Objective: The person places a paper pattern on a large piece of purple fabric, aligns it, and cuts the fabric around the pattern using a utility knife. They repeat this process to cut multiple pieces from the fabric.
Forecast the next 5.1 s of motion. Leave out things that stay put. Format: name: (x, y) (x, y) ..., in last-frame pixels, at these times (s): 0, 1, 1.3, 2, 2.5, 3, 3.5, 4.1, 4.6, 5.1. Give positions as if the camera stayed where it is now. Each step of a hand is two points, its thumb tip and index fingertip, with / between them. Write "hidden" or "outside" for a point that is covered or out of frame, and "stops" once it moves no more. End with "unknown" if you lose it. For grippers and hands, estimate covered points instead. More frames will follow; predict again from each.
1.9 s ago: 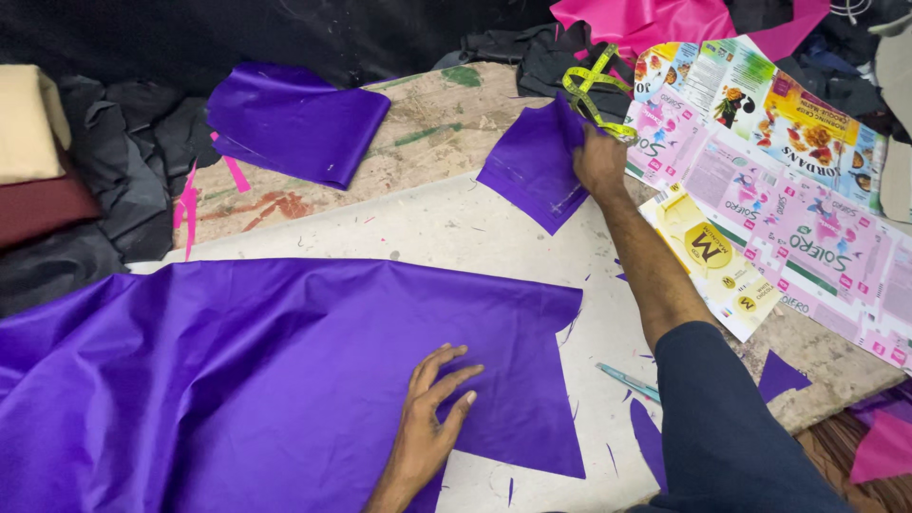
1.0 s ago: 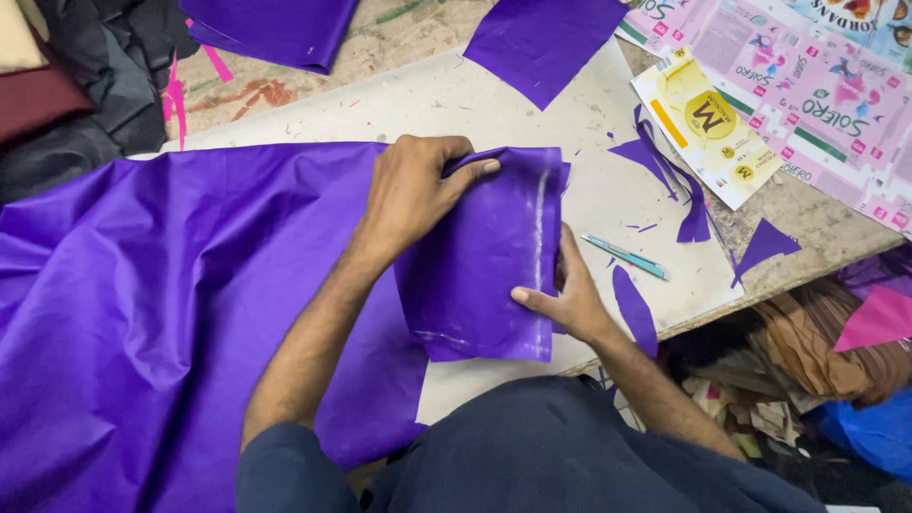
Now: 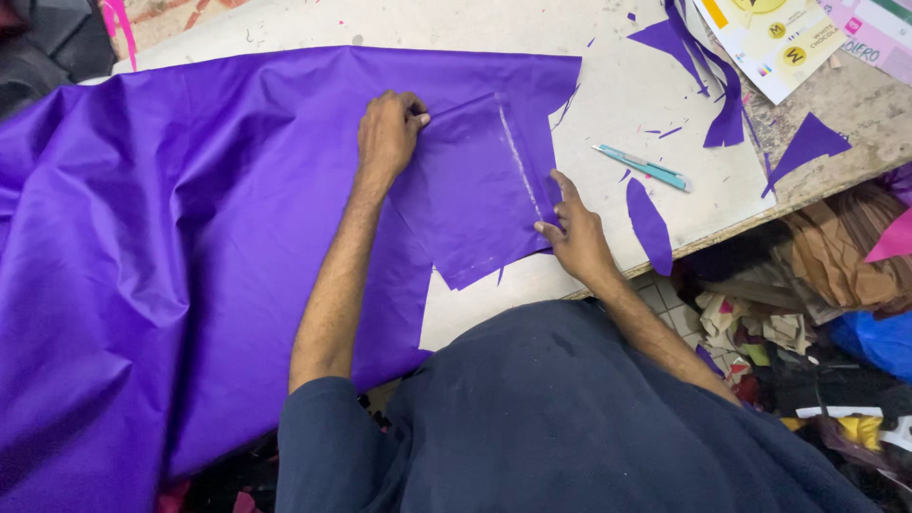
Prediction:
chalk-marked purple pattern piece: (477, 192) (472, 192) (482, 146) (483, 144) (484, 162) (486, 157) (480, 143) stops
left hand: (426, 118)/(418, 112) (430, 104)/(430, 105) (458, 50)/(457, 53) (466, 53)/(463, 51) (521, 118)/(534, 87) (511, 99)/(521, 64) (455, 60)/(458, 51) (451, 56)/(451, 52) stops
right hand: (535, 224)/(556, 168) (545, 235)/(541, 227) (534, 211)/(530, 203) (529, 212)/(527, 201) (530, 210)/(530, 198) (531, 212)/(531, 198) stops

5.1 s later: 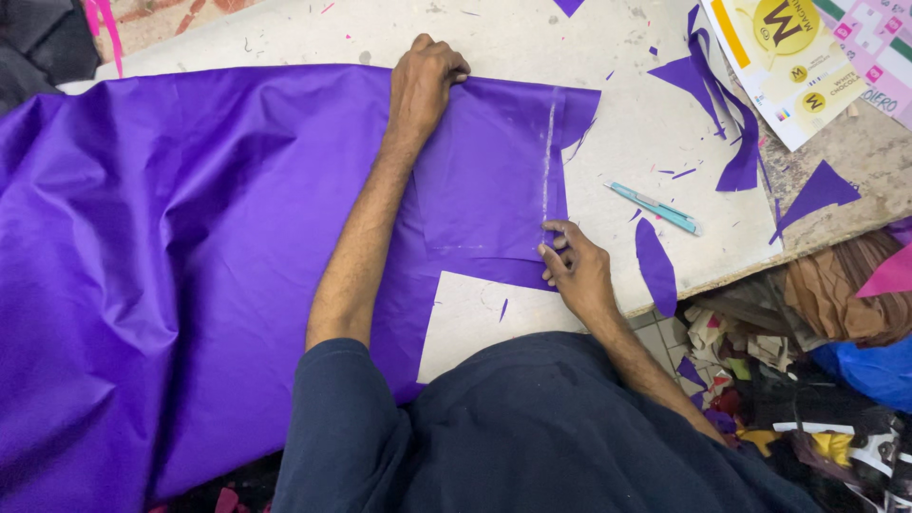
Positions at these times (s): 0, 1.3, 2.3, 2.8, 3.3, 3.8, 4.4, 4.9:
chalk-marked purple pattern piece: (487, 171) (495, 187) (503, 190) (505, 192) (513, 203) (517, 204) (512, 201) (510, 204)
teal utility knife: (653, 207) (653, 207) (641, 198) (638, 163) (567, 103) (571, 103) (561, 107) (553, 291)
left hand: (462, 68)/(462, 69) (523, 123)/(546, 96) (531, 204)/(549, 82) (533, 205)/(550, 84) (539, 208)/(556, 92) stops
right hand: (541, 249)/(545, 226) (536, 251)/(540, 223) (642, 205)/(643, 184) (634, 179)/(637, 165) (560, 109)/(576, 112) (563, 109)/(579, 116) (557, 122)/(568, 122) (553, 307)/(563, 299)

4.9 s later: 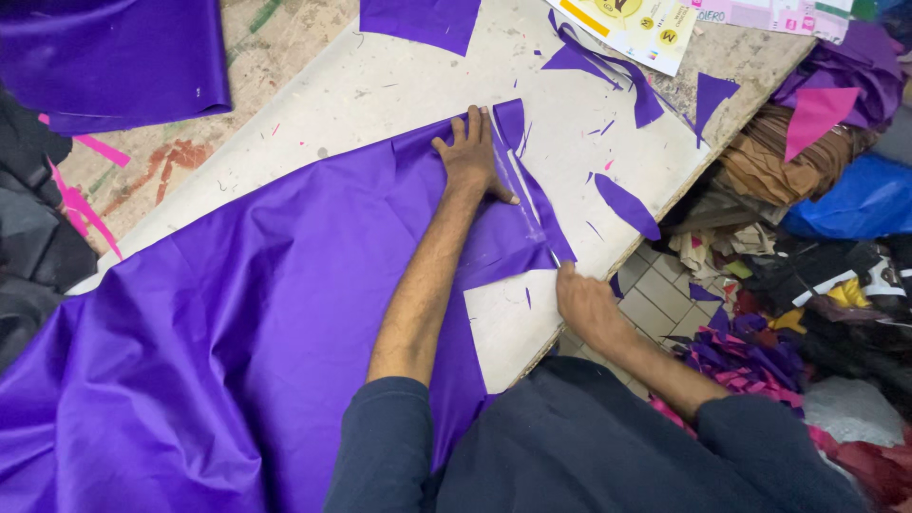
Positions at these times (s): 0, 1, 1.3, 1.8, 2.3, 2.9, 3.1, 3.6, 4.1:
chalk-marked purple pattern piece: (487, 214) (479, 207) (478, 205) (484, 211) (474, 200) (468, 200) stops
teal utility knife: (559, 265) (539, 134) (532, 88) (490, 114) (483, 128) (480, 132) (482, 131) (487, 130) (491, 129)
curled purple fabric strip: (536, 192) (567, 152) (618, 187) stops
left hand: (514, 209)/(481, 112) (504, 203)/(470, 112) (504, 203)/(470, 111) (512, 207)/(462, 116) (459, 174)/(432, 139) (402, 149)/(383, 142) (393, 141)/(382, 143) (388, 142)/(383, 143) (404, 148)/(402, 137)
right hand: (565, 278)/(569, 268) (573, 125)/(575, 128) (528, 109)/(524, 108) (479, 130)/(472, 108) (481, 146)/(471, 121) (480, 148)/(473, 122) (480, 146)/(471, 121) (483, 148)/(473, 120) (492, 157)/(474, 120)

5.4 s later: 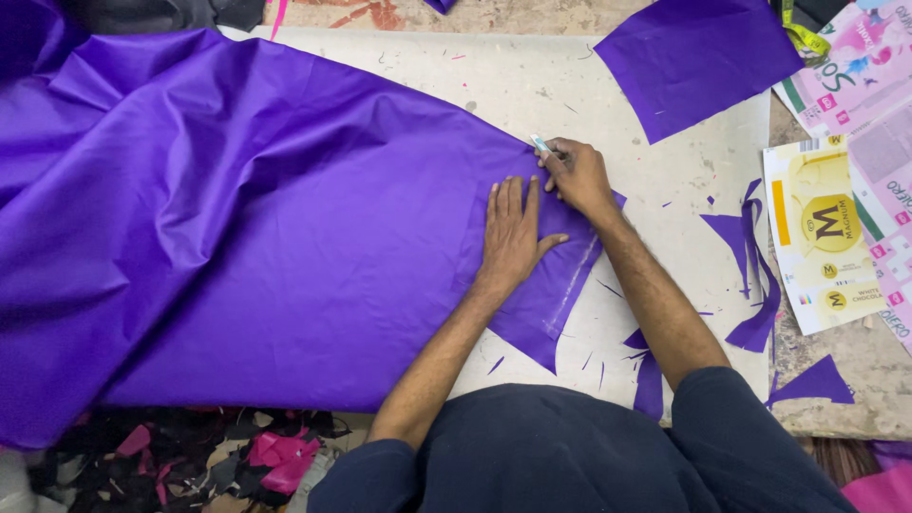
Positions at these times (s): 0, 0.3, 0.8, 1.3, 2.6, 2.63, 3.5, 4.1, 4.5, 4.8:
chalk-marked purple pattern piece: (549, 271) (545, 271) (547, 270) (548, 265) (542, 240) (543, 240) (543, 254) (542, 254) (555, 257) (556, 258)
teal utility knife: (546, 150) (543, 155) (525, 179) (527, 184) (528, 345) (523, 340) (502, 343) (468, 360) (481, 230) (482, 222)
left hand: (563, 238)/(527, 180) (538, 244)/(493, 197) (543, 246)/(494, 195) (543, 252)/(494, 197) (522, 192)/(519, 187) (525, 185)/(521, 183) (536, 192)/(559, 201) (550, 213)/(528, 192) (544, 213)/(543, 206) (543, 213)/(548, 208)
right hand: (543, 154)/(539, 154) (541, 158)/(539, 150) (502, 183)/(497, 172) (514, 189)/(499, 178) (523, 353)/(529, 326) (516, 344)/(523, 317) (497, 354)/(512, 336) (461, 357)/(478, 340) (475, 236)/(488, 218) (476, 221)/(489, 208)

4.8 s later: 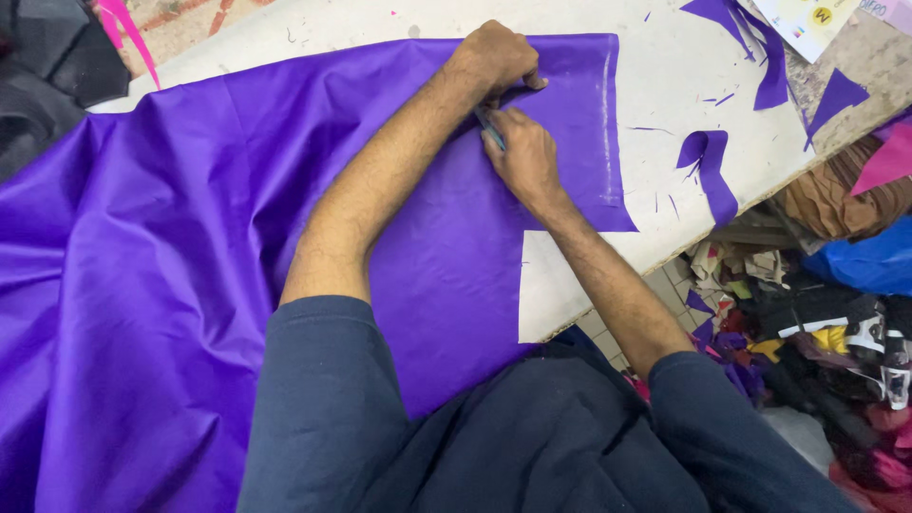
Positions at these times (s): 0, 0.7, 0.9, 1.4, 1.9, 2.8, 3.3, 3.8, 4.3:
chalk-marked purple pattern piece: (567, 125) (561, 130) (556, 125) (554, 120) (557, 103) (561, 120) (553, 117) (544, 109) (542, 113)
teal utility knife: (492, 133) (530, 255) (536, 243) (529, 217) (515, 201) (666, 191) (663, 154) (627, 158) (623, 203)
left hand: (532, 91)/(531, 83) (543, 88)/(516, 84) (528, 80)/(526, 71) (512, 204)/(520, 171) (499, 202)/(510, 163) (494, 210)/(514, 163) (491, 204)/(506, 167) (599, 184)/(603, 137) (599, 195)/(602, 144)
right hand: (485, 135)/(490, 115) (523, 260)/(522, 238) (532, 250)/(524, 229) (540, 225)/(520, 214) (530, 200)/(510, 197) (677, 191)/(649, 187) (651, 163)/(645, 140) (618, 160)/(627, 138) (614, 205)/(620, 185)

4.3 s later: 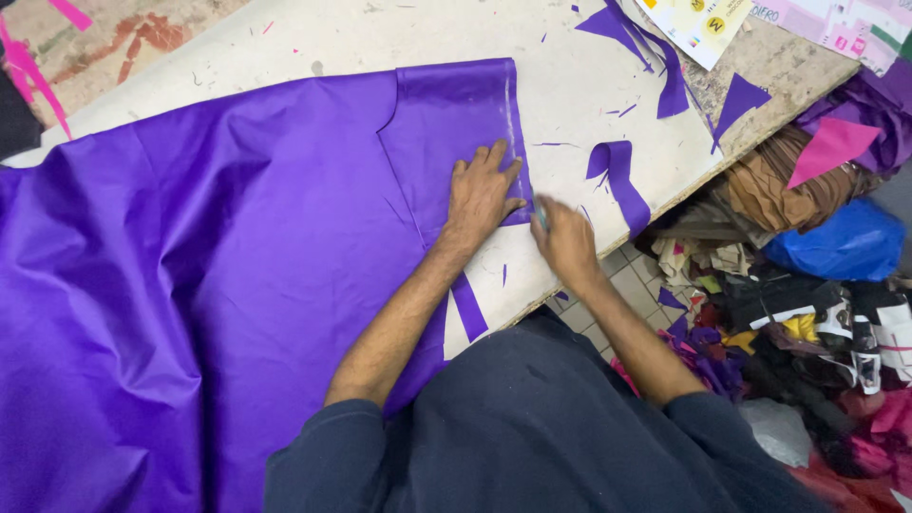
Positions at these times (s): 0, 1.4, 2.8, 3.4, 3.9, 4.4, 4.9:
chalk-marked purple pattern piece: (456, 135) (500, 14) outside outside outside outside outside
large purple fabric sheet: (200, 292) (200, 292) (229, 294) (187, 317) (189, 330) (210, 329) (214, 327)
teal utility knife: (542, 217) (600, 142) (673, 51) outside stops
curled purple fabric strip: (620, 181) (620, 181) (620, 181) (620, 181) (649, 199) hidden hidden
short purple fabric strip: (467, 305) (467, 305) (458, 259) (431, 257) (401, 235) (430, 225) (412, 219)
long thin purple fabric offcuts: (663, 64) (663, 64) (663, 64) (632, 87) (603, 305) hidden hidden
left hand: (521, 209)/(517, 161) (347, 139)/(334, 109) (464, 263)/(425, 264) (408, 260)/(403, 260) (387, 214)/(385, 210) (406, 212)/(393, 203) (398, 222)/(388, 220)
right hand: (534, 219)/(538, 199) outside (696, 64)/(700, 45) (637, 149)/(625, 149) (666, 221)/(659, 203) outside outside

